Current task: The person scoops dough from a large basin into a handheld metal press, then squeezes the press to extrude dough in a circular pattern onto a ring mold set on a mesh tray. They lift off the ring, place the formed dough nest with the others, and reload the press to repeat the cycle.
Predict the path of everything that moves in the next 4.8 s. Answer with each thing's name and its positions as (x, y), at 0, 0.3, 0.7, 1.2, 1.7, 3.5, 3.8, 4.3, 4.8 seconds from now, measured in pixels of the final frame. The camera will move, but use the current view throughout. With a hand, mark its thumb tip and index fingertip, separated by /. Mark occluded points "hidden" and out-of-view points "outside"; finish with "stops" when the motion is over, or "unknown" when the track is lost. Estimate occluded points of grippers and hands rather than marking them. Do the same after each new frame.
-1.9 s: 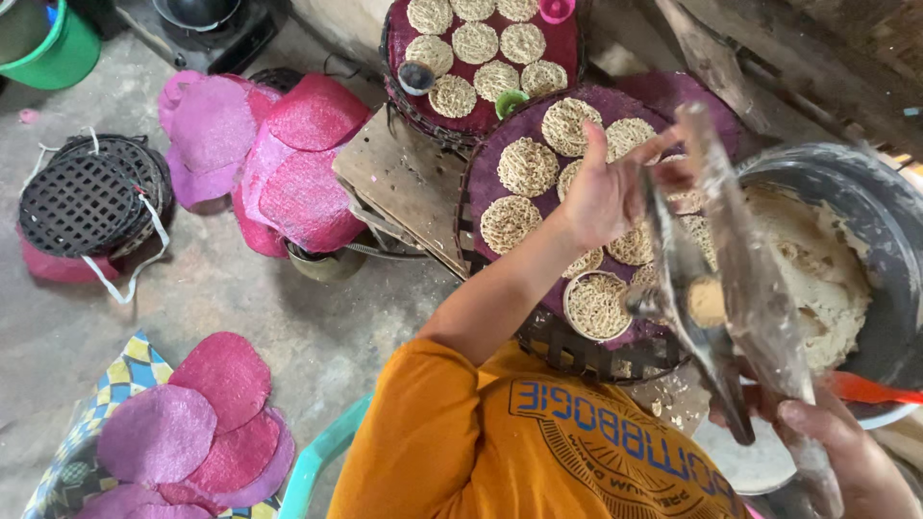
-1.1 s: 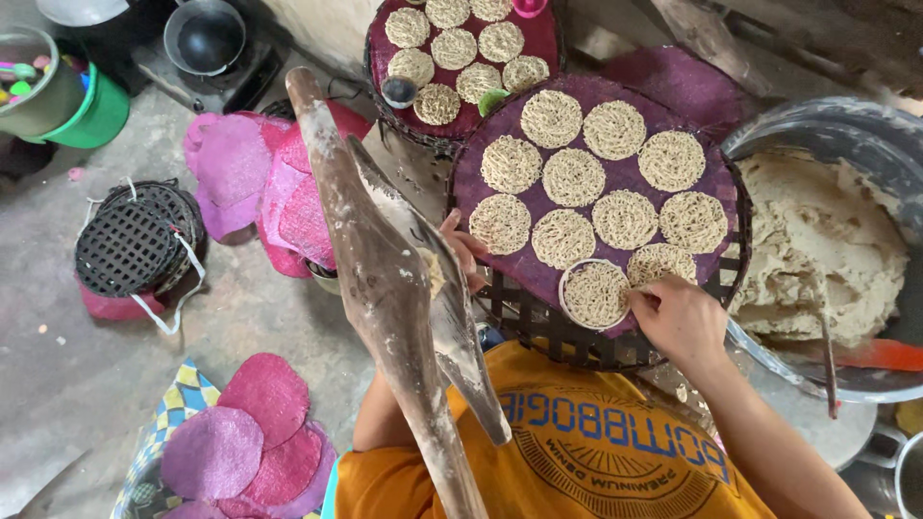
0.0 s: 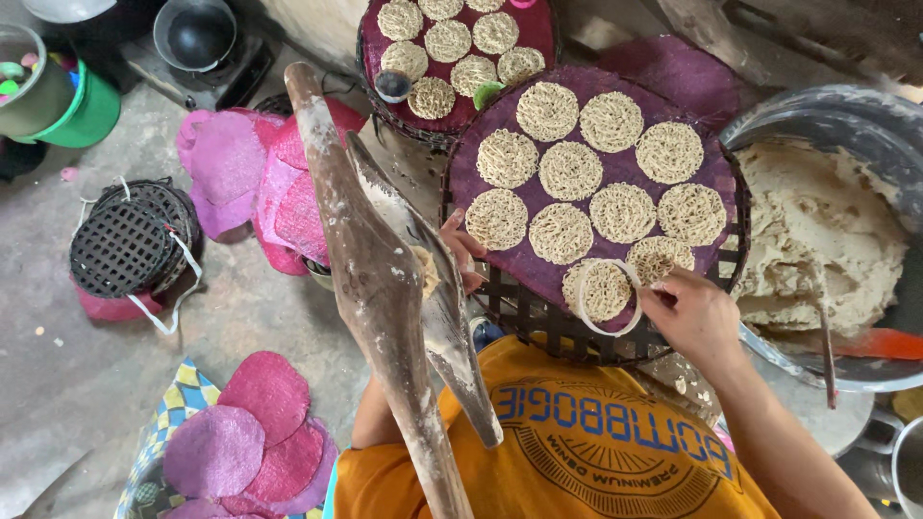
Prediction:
wooden press barrel with handles and metal nozzle: (436, 281) (439, 280) (446, 282) (438, 286) (433, 291) (234, 307) (123, 367) (158, 423) (136, 396)
wooden press plunger with handles: (375, 281) (381, 281) (385, 281) (378, 291) (372, 293) (199, 291) (28, 409) (113, 457) (88, 416)
white ring mold: (609, 297) (605, 297) (596, 289) (605, 285) (867, 273) hidden hidden hidden hidden
left hand: (485, 271)/(472, 265) (482, 274)/(469, 268) (486, 276)/(470, 269) (472, 283)/(462, 283) (480, 283)/(465, 283) (209, 290)/(238, 293) (157, 342)/(156, 340) (200, 377)/(172, 374) (191, 366)/(152, 362)
right hand: (641, 293)/(657, 295) (638, 291)/(654, 296) (638, 281)/(649, 285) (643, 274)/(655, 284) (869, 250)/(859, 256) (616, 290)/(625, 279) (527, 271)/(527, 255) (288, 283)/(296, 267) (244, 263)/(260, 236)

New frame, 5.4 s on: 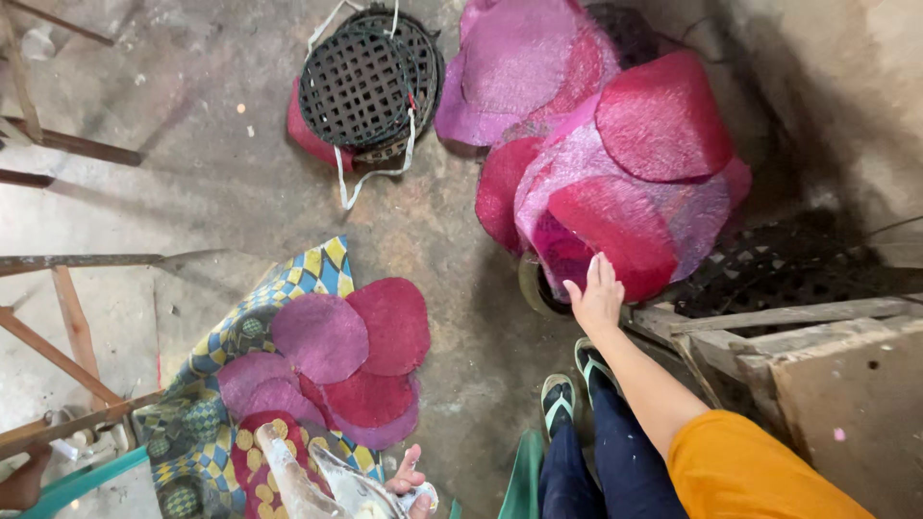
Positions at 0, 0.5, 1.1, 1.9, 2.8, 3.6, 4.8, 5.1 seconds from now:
wooden press barrel with handles and metal nozzle: (361, 497) outside outside outside outside outside outside outside
wooden press plunger with handles: (300, 487) outside outside outside outside outside outside outside
dark red round mesh mat: (617, 234) (839, 265) outside outside outside outside outside outside
left hand: (434, 474)/(404, 460) outside outside outside outside outside outside outside
right hand: (556, 266)/(596, 229) outside unknown

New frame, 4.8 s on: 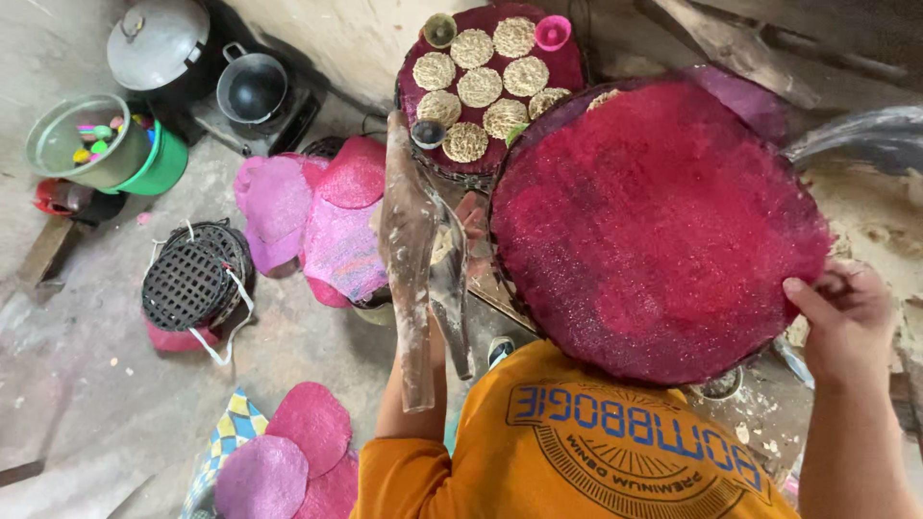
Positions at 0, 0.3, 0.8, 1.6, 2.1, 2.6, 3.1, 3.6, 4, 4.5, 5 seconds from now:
wooden press barrel with handles and metal nozzle: (448, 252) (446, 257) (457, 275) (458, 292) (574, 300) (691, 308) (740, 350) (699, 318) (717, 342) (694, 329) (711, 275)
wooden press plunger with handles: (407, 252) (405, 259) (414, 274) (411, 293) (479, 288) (774, 308) (816, 355) (753, 316) (771, 357) (740, 335) (762, 276)
white ring mold: (717, 381) (717, 381) (709, 372) (697, 357) (671, 334) stops
dark red round mesh mat: (660, 231) (633, 237) stops
left hand: (444, 224)/(408, 178) (439, 228)/(405, 181) (446, 256)/(417, 207) (448, 279)/(427, 225) (516, 295)/(500, 234) (636, 159)/(723, 119) (675, 139)/(761, 124) (641, 106)/(717, 82) (671, 151)/(741, 144) (644, 145)/(715, 140) (727, 315)/(737, 247)
right hand: (788, 286)/(815, 273) (793, 296)/(828, 281) (709, 346)/(732, 351) (738, 348)/(740, 334) (714, 348)/(713, 302) (826, 389)/(755, 355) (880, 423)/(822, 408) (808, 381)/(775, 382) (822, 427)/(811, 431) (781, 410)/(774, 419) (797, 382)/(760, 355)

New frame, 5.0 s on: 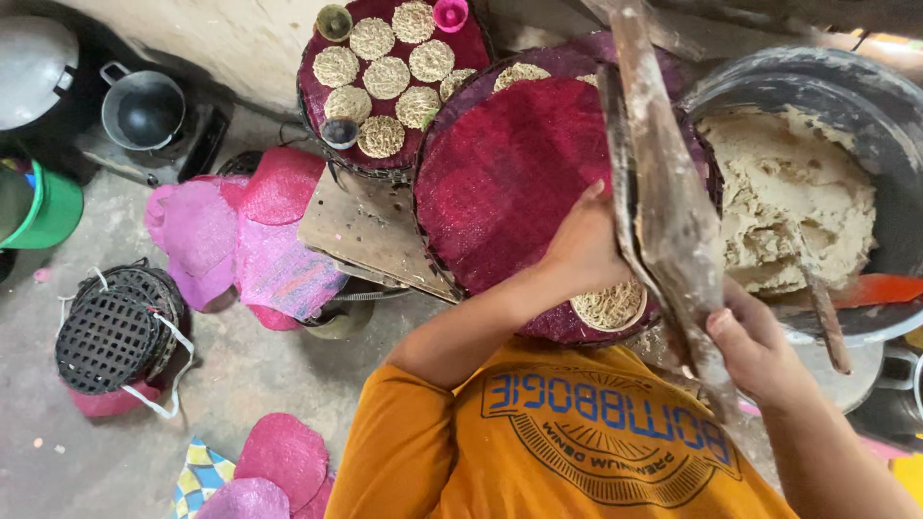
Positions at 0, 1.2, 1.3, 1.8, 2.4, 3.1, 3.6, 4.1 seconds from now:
wooden press barrel with handles and metal nozzle: (635, 231) (493, 310) (492, 311) (498, 315) (503, 318) (503, 321) (499, 322) (488, 321)
wooden press plunger with handles: (678, 223) (439, 287) (439, 289) (446, 292) (452, 291) (450, 294) (449, 301) (438, 307)
white ring mold: (609, 297) (604, 292) (604, 293) (607, 295) (606, 294) (606, 293) (610, 291) (527, 286)
left hand: (653, 266)/(652, 199) (504, 288)/(489, 266) (504, 293)/(486, 264) (506, 297)/(455, 213) (499, 299)/(462, 211) (502, 306)/(457, 216) (500, 310)/(454, 222) (502, 298)/(485, 287)
right hand: (723, 317)/(689, 297) (638, 286)/(658, 281) (638, 282)/(658, 277) (625, 277)/(592, 260) (633, 287)/(604, 266) (642, 281)/(657, 275) (645, 278)/(659, 273) (558, 262)/(569, 258)

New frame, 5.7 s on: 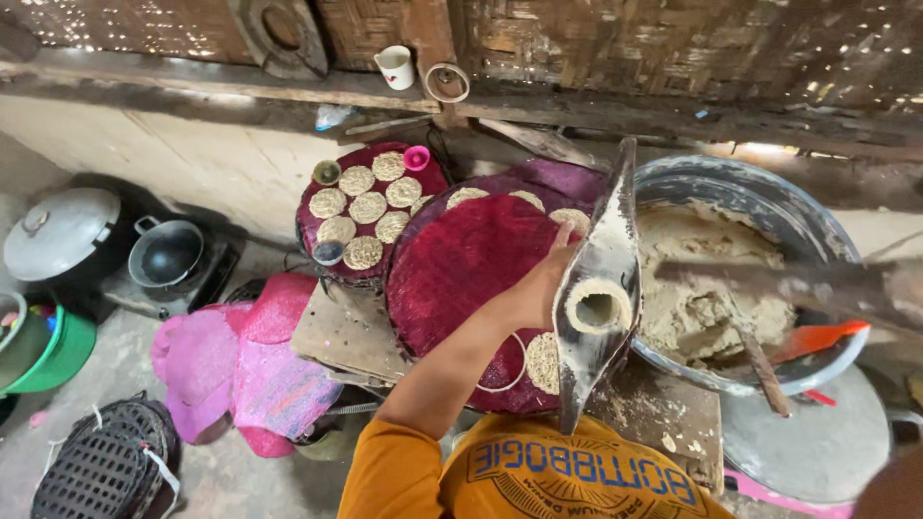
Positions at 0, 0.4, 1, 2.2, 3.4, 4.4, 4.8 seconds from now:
wooden press barrel with handles and metal nozzle: (597, 303) (504, 269) (411, 291) (629, 312) (677, 288) (641, 265) (681, 291)
wooden press plunger with handles: (822, 288) (689, 268) (598, 268) (669, 372) hidden (664, 358) (674, 387)
wooden dough spatula: (753, 350) (753, 350) (799, 342) (844, 305) (831, 309) (801, 281) (822, 298)
left hand: (611, 327)/(632, 269) (560, 301)/(569, 255) (459, 305)/(456, 294) (642, 334)/(637, 291) (672, 296)/(668, 267) (669, 284)/(674, 251) (672, 301)/(669, 274)
right hand: (847, 303)/(920, 267) (716, 327)/(735, 287) (801, 342)/(801, 341) (890, 355)/(857, 335) outside (891, 320)/(910, 290) (900, 316)/(895, 297)

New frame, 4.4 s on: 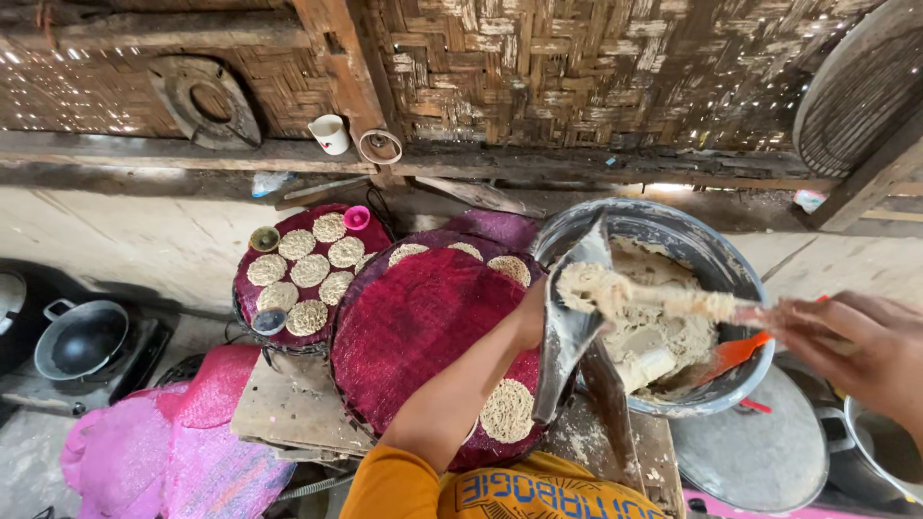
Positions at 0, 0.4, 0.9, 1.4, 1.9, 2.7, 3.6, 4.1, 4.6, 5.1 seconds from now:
wooden press barrel with handles and metal nozzle: (575, 303) (614, 322) (602, 313) (610, 297) (599, 289) (590, 293) (446, 335) (430, 391) (438, 403) (442, 437)
wooden press plunger with handles: (609, 389) (622, 417) (617, 401) (646, 382) (637, 382) (614, 380) (583, 378) (514, 367) (473, 388) (542, 347)
wooden dough spatula: (707, 304) (726, 318) (759, 328) (670, 322) (688, 328) (702, 299) (678, 400) (678, 400) (678, 400) hidden
left hand: (602, 318)/(603, 287) (608, 333)/(602, 307) (596, 320)/(582, 301) (611, 292)/(599, 266) (615, 297)/(606, 264) (605, 304)/(604, 269) (466, 363)/(476, 320) (452, 409)/(444, 377) (459, 423)/(441, 390) (324, 411)/(311, 257)
right hand: (784, 331)/(792, 303) (789, 326)/(783, 310) (714, 340)/(670, 306) (697, 353)/(693, 337) (711, 349)/(725, 340) (728, 330)/(741, 316) (655, 387)/(581, 374) (524, 428)/(513, 342) (493, 462)/(474, 369) (610, 415)/(537, 436)

